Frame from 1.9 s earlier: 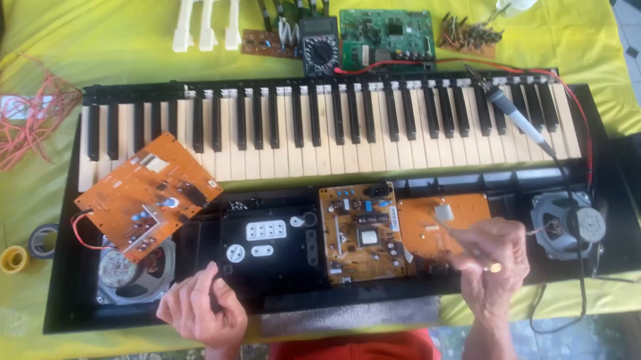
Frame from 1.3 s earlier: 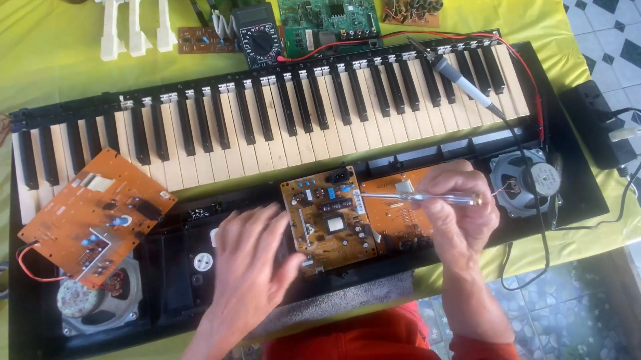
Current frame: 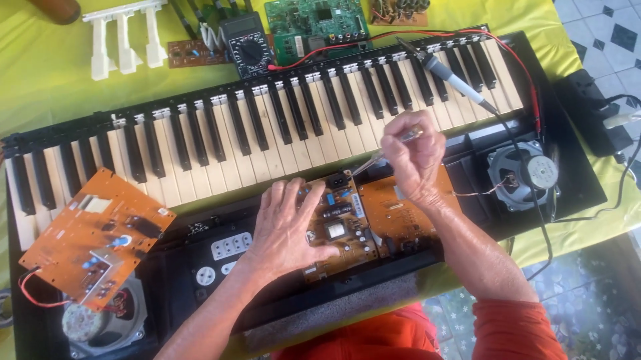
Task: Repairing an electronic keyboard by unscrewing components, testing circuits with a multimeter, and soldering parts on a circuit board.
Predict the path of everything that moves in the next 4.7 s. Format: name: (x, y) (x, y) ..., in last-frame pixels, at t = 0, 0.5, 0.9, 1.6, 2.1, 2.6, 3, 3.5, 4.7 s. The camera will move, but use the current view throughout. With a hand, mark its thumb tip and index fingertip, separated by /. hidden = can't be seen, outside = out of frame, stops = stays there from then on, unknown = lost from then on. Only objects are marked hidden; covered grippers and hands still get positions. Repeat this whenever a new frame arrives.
clear-handled tester screwdriver: (386, 153) (400, 148) (405, 149) (378, 162) (367, 171) (342, 165) (337, 166) (352, 177) hidden
left hand: (332, 254)/(319, 189) (331, 244)/(317, 192) (331, 245)/(314, 193) (332, 243)/(318, 195) (324, 216)/(314, 189) (295, 194)/(301, 185) (309, 207)/(303, 190) (326, 238)/(311, 194) (318, 235)/(316, 197)
right hand: (389, 133)/(390, 128) (409, 125)/(410, 124) (415, 120)/(412, 121) (376, 139)/(379, 139) (355, 163)/(358, 161) (331, 168)/(335, 162) (326, 173)/(332, 170) (342, 178)/(338, 182) (380, 151)/(364, 141)

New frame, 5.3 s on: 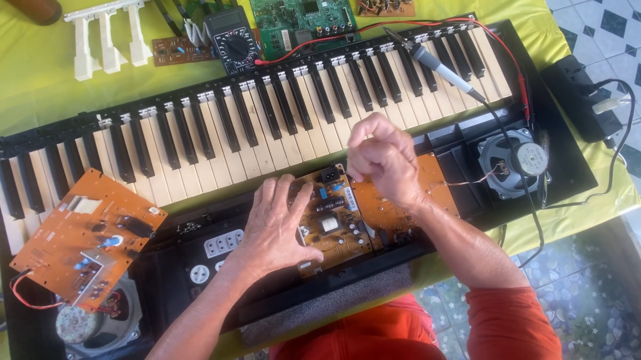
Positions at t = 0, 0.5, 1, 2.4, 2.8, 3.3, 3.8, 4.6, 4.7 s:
left hand: (328, 263)/(307, 190) (327, 261)/(306, 186) (321, 259)/(309, 185) (321, 259)/(310, 185) (322, 259)/(309, 185) (321, 257)/(310, 181) (312, 217)/(299, 188) (300, 206)/(296, 189) (301, 205)/(297, 191)
right hand: (371, 148)/(351, 141) (364, 149)/(350, 153) (378, 135)/(370, 132) (368, 192)/(357, 203) (382, 188)/(371, 200) (382, 205)/(370, 218) (395, 199)/(389, 205) (372, 203)/(366, 213) (373, 203)/(367, 216)

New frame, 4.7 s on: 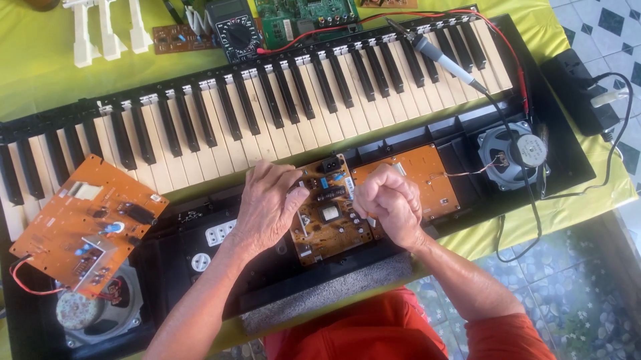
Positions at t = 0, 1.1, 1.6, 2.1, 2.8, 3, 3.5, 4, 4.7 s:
left hand: (305, 192)/(300, 180) (340, 222)/(317, 170) stops
right hand: (376, 190)/(370, 202) (363, 132)/(349, 142) (369, 125)/(360, 130) (377, 121)/(371, 125) (353, 118)/(335, 128) (342, 127)/(323, 138) (340, 135)/(324, 149) (345, 132)/(328, 144) (341, 138)/(318, 145)

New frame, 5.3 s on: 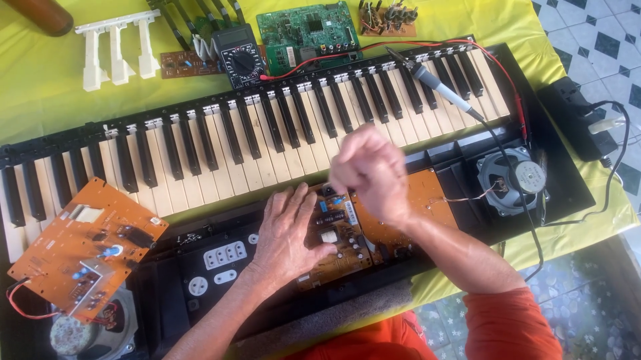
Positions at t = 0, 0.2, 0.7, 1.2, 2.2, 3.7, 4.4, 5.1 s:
left hand: (337, 249)/(313, 200) (337, 250)/(313, 198) (337, 249)/(313, 198) (335, 249)/(313, 198) (334, 250)/(313, 200) (318, 240)/(296, 202) stops
right hand: (358, 155)/(340, 158) (339, 157)/(322, 166) (329, 149)/(316, 158) (345, 160)/(332, 173) (342, 161)/(327, 176) (303, 182)/(296, 188) (307, 189)/(316, 199) (336, 225)/(335, 226)

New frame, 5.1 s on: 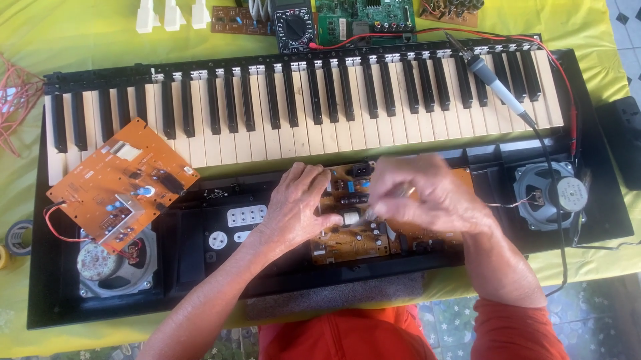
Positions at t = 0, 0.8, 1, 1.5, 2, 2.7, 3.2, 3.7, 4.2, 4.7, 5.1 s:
clear-handled tester screwdriver: (389, 203) (350, 224) (342, 232) (360, 221) (382, 220) (380, 203) (368, 199) (388, 190) (456, 191) (445, 236) (435, 238)
left hand: (340, 220)/(326, 176) (325, 195)/(327, 179) (323, 194)/(326, 179) (324, 195)/(327, 180) (327, 197)/(327, 179) (329, 197)/(329, 178) (321, 194)/(328, 179) (315, 190)/(327, 177) (336, 199)/(343, 185) (359, 225)/(364, 215) (360, 229)/(360, 219)
right hand: (375, 205)/(372, 205) (344, 235)/(336, 226) (339, 235)/(333, 236) (349, 232)/(351, 228) (373, 229)/(362, 224) (374, 210)/(370, 206) (364, 208)/(363, 206) (377, 199)/(375, 198) (440, 197)/(442, 194) (443, 245)/(441, 239) (431, 243)/(431, 236)

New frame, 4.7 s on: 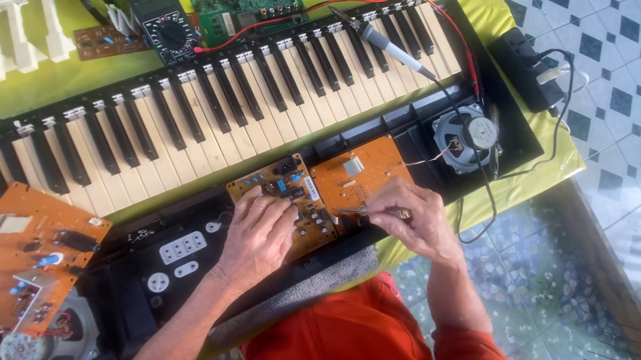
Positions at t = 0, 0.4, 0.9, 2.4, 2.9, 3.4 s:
clear-handled tester screwdriver: (371, 211) (363, 215) (369, 197) (416, 101) (444, 145) (434, 136)
left hand: (292, 223)/(295, 211) (293, 227)/(292, 216) (323, 302)/(325, 307) (199, 314)/(143, 306) unknown
right hand: (370, 220)/(368, 214) (361, 221)/(361, 213) (389, 195)/(385, 193) (405, 114)/(411, 94) (444, 153)/(444, 148) (442, 142)/(444, 143)

